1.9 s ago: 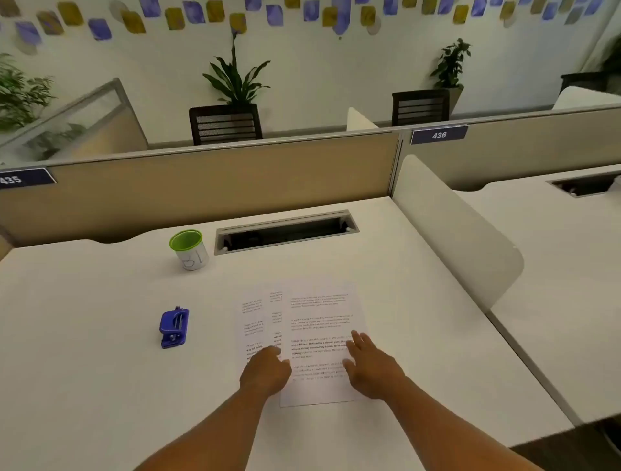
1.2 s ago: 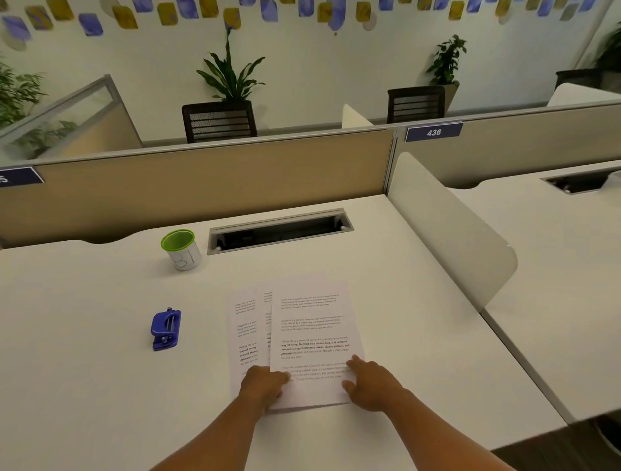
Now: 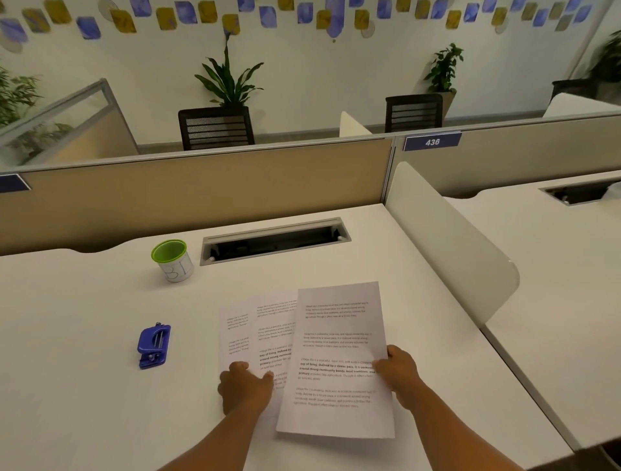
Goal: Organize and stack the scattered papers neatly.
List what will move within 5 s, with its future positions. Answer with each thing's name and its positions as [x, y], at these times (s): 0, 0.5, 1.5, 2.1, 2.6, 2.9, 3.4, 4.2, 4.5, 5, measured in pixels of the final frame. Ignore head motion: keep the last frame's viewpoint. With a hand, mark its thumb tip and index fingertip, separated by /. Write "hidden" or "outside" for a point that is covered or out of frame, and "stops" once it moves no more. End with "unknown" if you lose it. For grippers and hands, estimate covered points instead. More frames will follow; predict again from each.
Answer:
printed paper sheet: [338, 357] [345, 358] [329, 350] [318, 273] hidden hidden hidden hidden hidden hidden
printed paper sheet: [278, 352] [284, 345] [249, 254] [313, 355] [305, 337] [304, 329] [311, 327] [312, 335] [306, 333] [337, 346]
printed paper sheet: [237, 348] [237, 348] [237, 348] [237, 348] [237, 348] [237, 348] [237, 348] [238, 304] [240, 254] [290, 316]
left hand: [272, 373]/[247, 368] [290, 375]/[239, 373] [225, 274]/[228, 272] [270, 315]/[259, 320] [272, 327]/[273, 333] [262, 322]/[271, 335] [256, 358]/[211, 370] [223, 299]/[219, 302] [229, 241]/[230, 244] [265, 304]/[253, 300]
right hand: [377, 365]/[372, 356] [383, 361]/[379, 354] [368, 351]/[362, 345] [348, 330]/[350, 333] [353, 316]/[340, 327] [347, 330]/[342, 324] [356, 338]/[348, 328] [358, 340]/[351, 332] [349, 333]/[344, 329] [335, 319]/[333, 311]

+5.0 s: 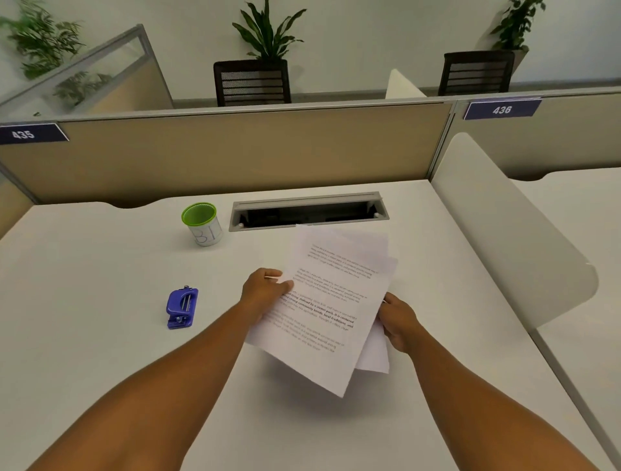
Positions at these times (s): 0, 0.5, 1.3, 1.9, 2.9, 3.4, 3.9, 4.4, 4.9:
printed paper sheet: [325, 309] [326, 301] [317, 277] [316, 291] [325, 276] [319, 312] [323, 312] [319, 311] [336, 281]
left hand: [294, 282]/[281, 275] [289, 276]/[288, 282] [302, 265]/[293, 253] [291, 278]/[287, 265] [276, 263]/[271, 255] [278, 288]/[272, 273] [275, 284]/[270, 270] [263, 262]/[255, 256] [274, 264]/[270, 259]
right hand: [366, 305]/[365, 296] [379, 278]/[361, 282] [353, 274]/[359, 260] [362, 278]/[362, 268] [389, 272]/[401, 259] [381, 301]/[382, 289] [375, 302]/[377, 287] [379, 292]/[380, 277] [377, 293]/[384, 276]

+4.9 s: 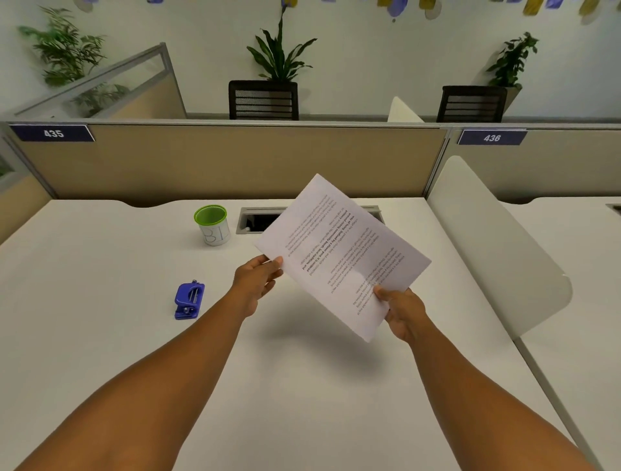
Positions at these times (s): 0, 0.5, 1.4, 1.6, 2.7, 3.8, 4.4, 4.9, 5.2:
printed paper sheet: [343, 254] [323, 246] [336, 263] [330, 271] [355, 233] [333, 285] [333, 286] [345, 266] [348, 261]
left hand: [281, 260]/[277, 256] [287, 252]/[287, 248] [300, 257]/[299, 251] [295, 269]/[293, 264] [299, 261]/[293, 254] [282, 273]/[278, 268] [276, 283]/[275, 274] [278, 266]/[270, 259] [288, 268]/[278, 264]
right hand: [373, 292]/[380, 278] [373, 284]/[379, 274] [361, 289]/[361, 277] [360, 291]/[360, 280] [364, 277]/[371, 266] [382, 294]/[384, 282] [385, 293]/[383, 284] [394, 290]/[395, 281] [394, 291]/[396, 283]

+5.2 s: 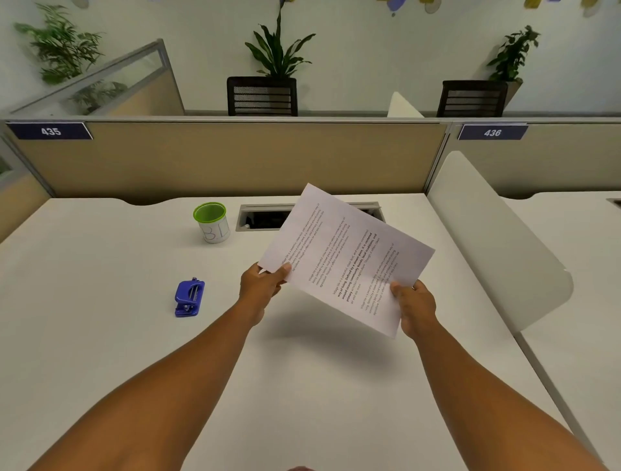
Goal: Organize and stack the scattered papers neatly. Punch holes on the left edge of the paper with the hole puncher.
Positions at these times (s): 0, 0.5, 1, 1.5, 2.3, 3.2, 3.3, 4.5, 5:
printed paper sheet: [347, 257] [336, 251] [327, 254] [328, 277] [323, 305] [316, 305] [315, 305] [312, 296] [309, 299]
blue hole puncher: [189, 297] [189, 297] [189, 297] [189, 297] [189, 297] [191, 297] [191, 296] [263, 290] [266, 294]
left hand: [288, 265]/[278, 260] [307, 262]/[304, 254] [299, 259]/[297, 251] [299, 270]/[300, 264] [254, 279]/[256, 281] [182, 288]/[179, 303] [183, 290]/[180, 302] [257, 284]/[255, 293] [258, 284]/[259, 298]
right hand: [394, 287]/[396, 279] [371, 292]/[379, 277] [374, 288]/[381, 277] [365, 280]/[367, 276] [358, 299]/[354, 291] [350, 301]/[346, 294] [350, 301]/[345, 293] [347, 295]/[343, 287] [346, 297]/[341, 290]

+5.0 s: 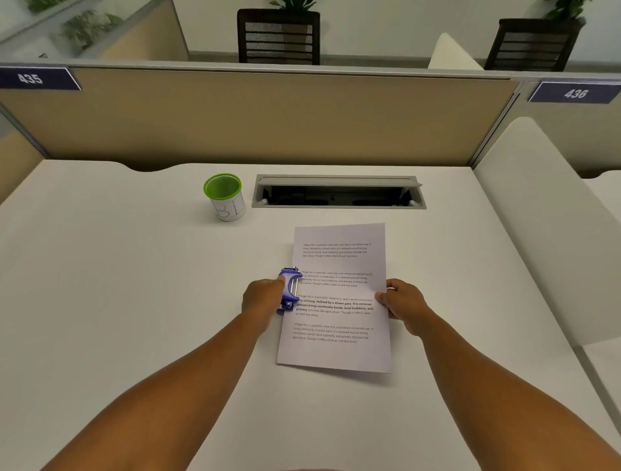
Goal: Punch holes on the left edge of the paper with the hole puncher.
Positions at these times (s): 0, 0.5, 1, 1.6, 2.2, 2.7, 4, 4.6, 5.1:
printed paper sheet: [338, 295] [337, 306] stops
left hand: [280, 277]/[281, 293] [281, 287]/[280, 304] [279, 285]/[278, 301] [283, 283]/[281, 297] [291, 289]/[276, 296] [290, 291]/[276, 287] [290, 293]/[269, 286] [293, 293]/[273, 287] [292, 290]/[278, 294]
right hand: [381, 297]/[375, 288] [379, 302]/[373, 295] [381, 295]/[383, 301] [383, 295]/[381, 303] [341, 293]/[350, 281] [332, 297]/[337, 289] [334, 295]/[338, 291] [340, 288]/[341, 290] [340, 287]/[341, 290]

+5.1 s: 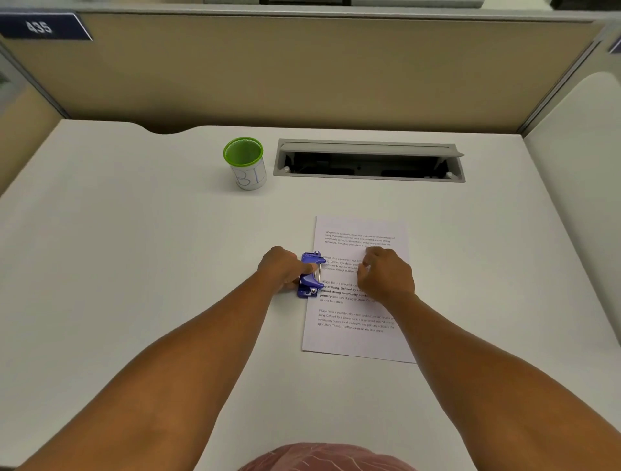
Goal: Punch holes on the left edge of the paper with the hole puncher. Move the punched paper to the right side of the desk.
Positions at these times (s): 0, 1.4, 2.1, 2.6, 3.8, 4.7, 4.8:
printed paper sheet: [360, 287] [367, 292] [390, 289] [397, 271] [410, 240] [463, 252] [468, 255]
left hand: [315, 265]/[300, 269] [327, 312]/[310, 302] [347, 308]/[346, 297] [353, 296]/[340, 280] [377, 263]/[371, 249] [431, 257]/[430, 250] [435, 258]/[434, 253]
right hand: [365, 264]/[366, 268] [397, 315]/[404, 295] [426, 298]/[446, 286] [451, 283]/[452, 274] [471, 274]/[471, 264] [533, 264]/[524, 254] [539, 266]/[525, 256]

